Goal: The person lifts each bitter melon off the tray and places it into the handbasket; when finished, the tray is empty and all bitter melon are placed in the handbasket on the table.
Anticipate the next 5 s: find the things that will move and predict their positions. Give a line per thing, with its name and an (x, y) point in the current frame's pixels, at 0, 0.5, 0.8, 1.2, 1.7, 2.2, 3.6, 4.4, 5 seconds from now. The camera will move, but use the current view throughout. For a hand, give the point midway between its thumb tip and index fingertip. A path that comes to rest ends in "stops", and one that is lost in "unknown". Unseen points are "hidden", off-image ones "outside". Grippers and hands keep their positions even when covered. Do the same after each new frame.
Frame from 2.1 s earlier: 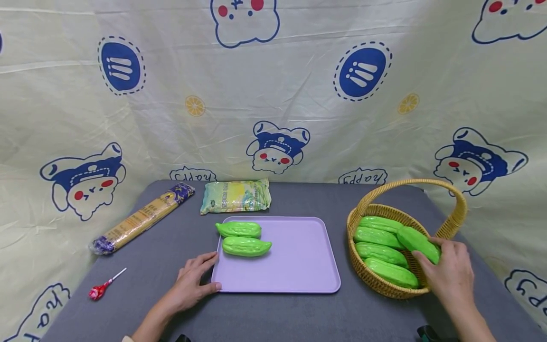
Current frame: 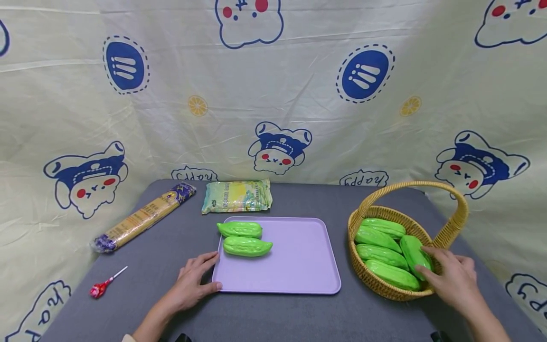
right hand: (424, 254) (421, 256) (421, 256) (422, 255) (414, 254) (384, 256) (313, 257) (282, 252) (269, 245)

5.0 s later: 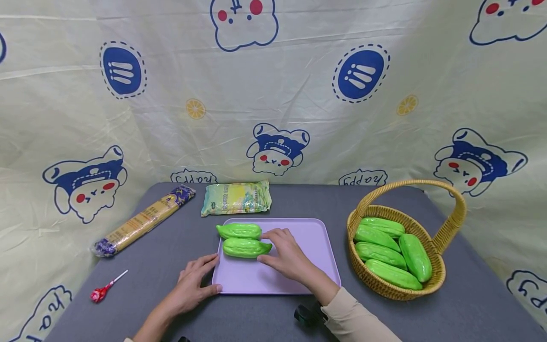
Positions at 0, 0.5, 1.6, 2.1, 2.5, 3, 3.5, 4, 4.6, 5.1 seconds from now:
green bitter melon: (246, 248) (246, 248) (245, 248) (245, 248) (243, 253) (242, 256) (249, 256) (270, 252) (303, 246) (333, 243)
right hand: (269, 246) (261, 245) (257, 243) (258, 240) (255, 246) (254, 249) (262, 250) (282, 249) (314, 245) (343, 242)

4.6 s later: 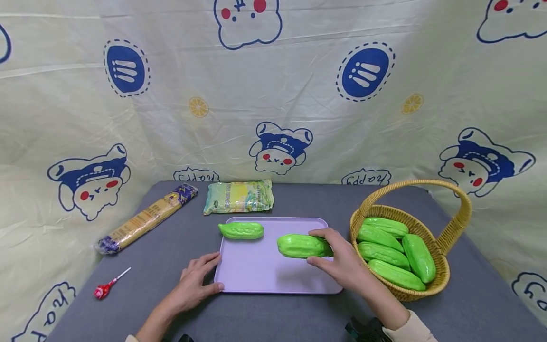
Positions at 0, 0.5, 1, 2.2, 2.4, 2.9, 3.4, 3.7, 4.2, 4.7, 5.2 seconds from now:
green bitter melon: (305, 246) (336, 243) (363, 243) (390, 223) (390, 221) (388, 220) stops
right hand: (317, 245) (346, 242) (372, 241) (402, 222) (400, 219) (394, 219) (392, 221) (391, 221) (389, 220) (391, 222) (389, 217)

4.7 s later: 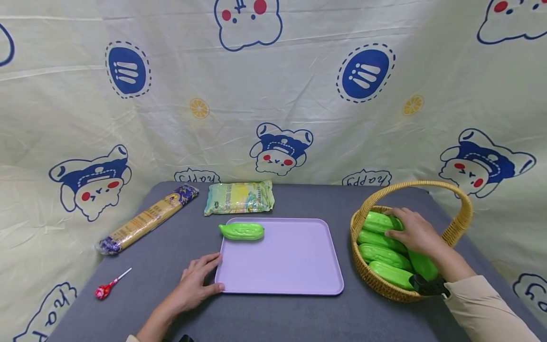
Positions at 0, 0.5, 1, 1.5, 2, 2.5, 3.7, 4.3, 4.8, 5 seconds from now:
right hand: (391, 223) (389, 218) (388, 218) (390, 221) (388, 223) (388, 221) (398, 219) (383, 241) (354, 251) (342, 253)

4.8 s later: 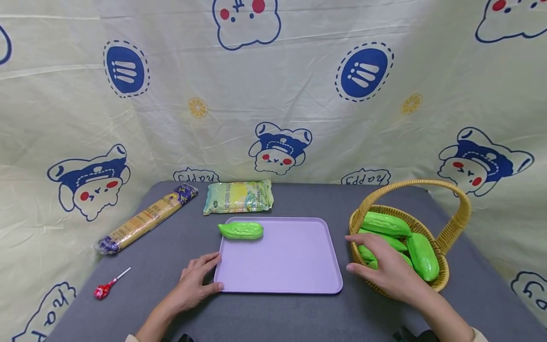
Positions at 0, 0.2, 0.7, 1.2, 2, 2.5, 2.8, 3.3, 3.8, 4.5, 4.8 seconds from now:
right hand: (353, 250) (341, 252) (313, 250) (293, 249) (272, 241) (266, 233) (262, 231) (260, 229) (260, 230) (265, 232) (270, 232)

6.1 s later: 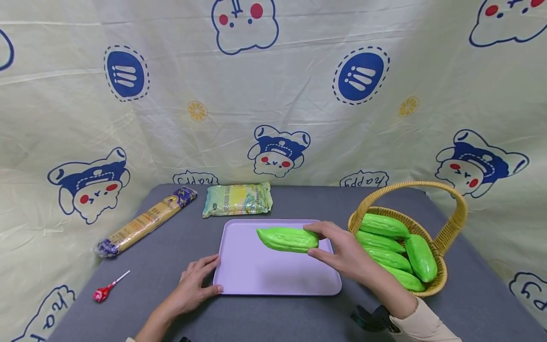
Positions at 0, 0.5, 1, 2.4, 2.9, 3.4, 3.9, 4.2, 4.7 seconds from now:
green bitter melon: (289, 239) (318, 248) (354, 248) (393, 244) (388, 241) stops
right hand: (314, 240) (343, 248) (378, 248) (415, 243) (410, 240) (407, 238) (410, 236) (408, 239) (405, 240)

